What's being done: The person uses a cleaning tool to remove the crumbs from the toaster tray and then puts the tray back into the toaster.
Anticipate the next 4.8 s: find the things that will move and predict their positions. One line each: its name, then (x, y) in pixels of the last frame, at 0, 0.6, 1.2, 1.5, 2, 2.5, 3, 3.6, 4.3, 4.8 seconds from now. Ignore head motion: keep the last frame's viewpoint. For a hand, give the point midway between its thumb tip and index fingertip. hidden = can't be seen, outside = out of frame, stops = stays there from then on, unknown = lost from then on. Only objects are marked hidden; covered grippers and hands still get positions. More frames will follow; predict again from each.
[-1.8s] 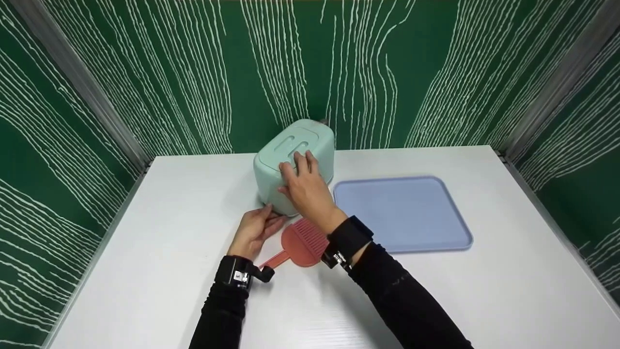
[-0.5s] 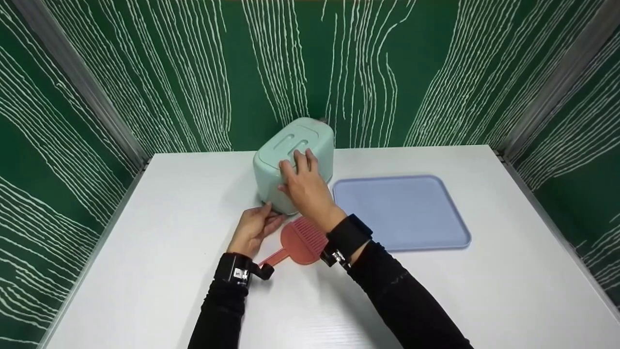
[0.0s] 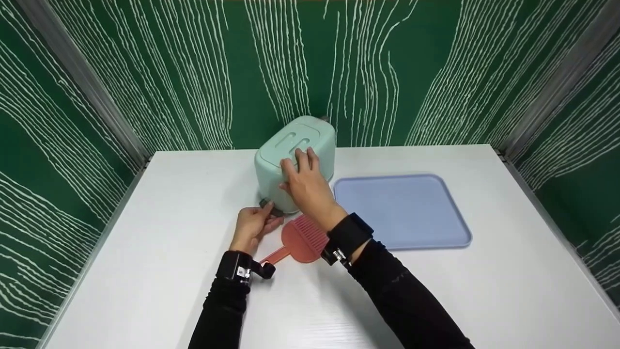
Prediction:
left hand: (287, 207) (284, 208) (280, 207) (281, 207) (279, 209) (278, 212) (277, 214) (276, 216) (273, 220) (268, 224)

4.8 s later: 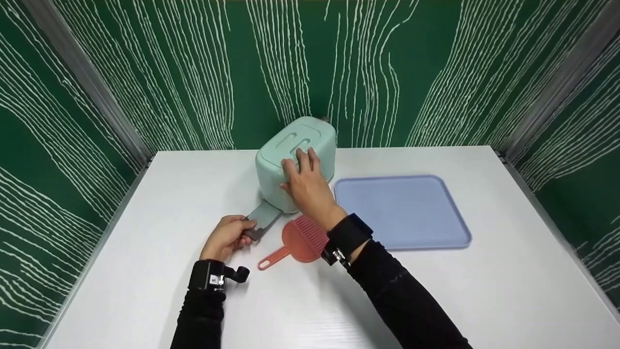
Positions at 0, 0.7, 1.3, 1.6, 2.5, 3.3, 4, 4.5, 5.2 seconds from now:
metal toaster crumb tray: (263, 217) (262, 218) (260, 220) (258, 221) (253, 222) (245, 223) (240, 220) (235, 215) (233, 211)
left hand: (268, 223) (265, 227) (260, 230) (258, 232) (249, 235) (241, 235) (234, 233) (229, 229) (226, 224)
right hand: (296, 172) (296, 171) (296, 171) (295, 171) (295, 171) (296, 170) (296, 170) (297, 174) (289, 229)

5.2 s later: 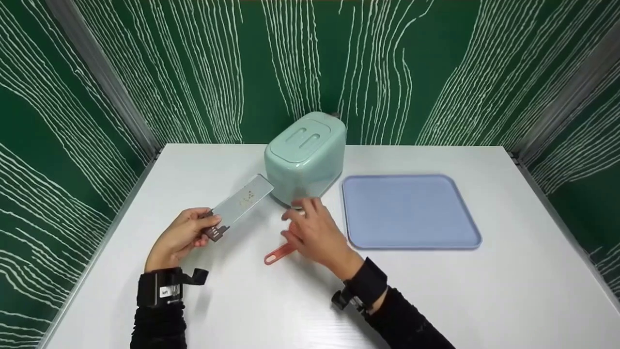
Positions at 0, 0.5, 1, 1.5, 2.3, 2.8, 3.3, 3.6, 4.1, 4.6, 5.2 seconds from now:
metal toaster crumb tray: (240, 205) (241, 205) (242, 204) (241, 203) (242, 203) (244, 203) (247, 204) (249, 204) (251, 204) (254, 205) (258, 207)
orange hand brush with pink bristles: (290, 244) (312, 233) (313, 232) (311, 233) (313, 234) (312, 237) (337, 223) (349, 230) (361, 232) (364, 229) (371, 233)
left hand: (234, 218) (236, 218) (236, 218) (235, 217) (237, 216) (238, 217) (241, 218) (243, 218) (243, 218) (247, 219) (252, 219)
right hand: (296, 224) (291, 252) (289, 252) (291, 249) (304, 254) (319, 251) (349, 226) (362, 225) (383, 228) (386, 234) (397, 231)

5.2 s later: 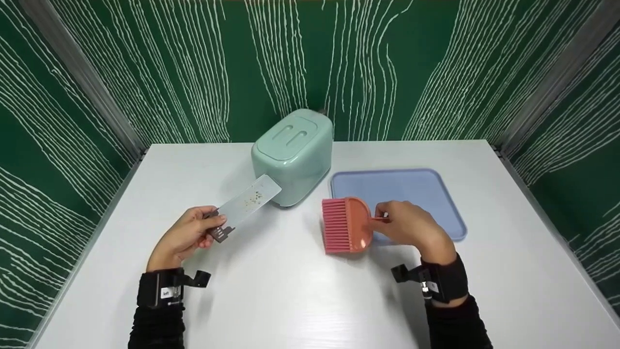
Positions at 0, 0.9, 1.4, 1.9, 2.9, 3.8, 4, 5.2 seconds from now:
metal toaster crumb tray: (246, 206) (274, 211) (305, 207) (334, 197) (361, 201) (356, 209) stops
orange hand brush with pink bristles: (355, 225) (385, 206) (407, 194) (420, 184) (408, 178) (389, 187) stops
left hand: (240, 218) (267, 223) (297, 218) (325, 205) (358, 203) stops
right hand: (384, 225) (425, 212) (443, 207) (456, 201) (446, 196) (424, 199) (421, 201) (420, 205)

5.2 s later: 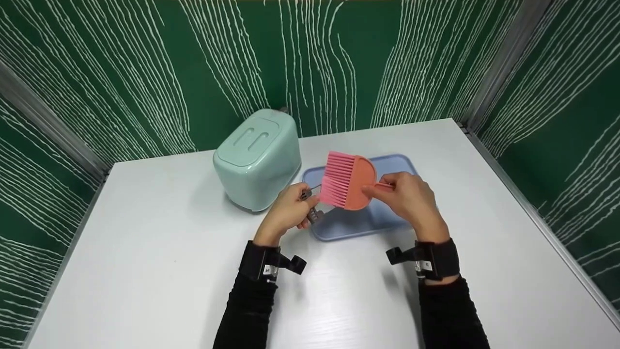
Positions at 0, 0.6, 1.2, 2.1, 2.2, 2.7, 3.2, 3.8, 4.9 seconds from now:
metal toaster crumb tray: (324, 205) (323, 196) (325, 193) (325, 192) (325, 192) (326, 192) (329, 192) (326, 192) (315, 202)
orange hand brush with pink bristles: (355, 182) (361, 181) (365, 181) (370, 180) (371, 180) (374, 180) (383, 180) (374, 175) (353, 190)
right hand: (388, 193) (393, 192) (398, 191) (403, 190) (404, 190) (406, 191) (414, 190) (407, 187) (386, 198)

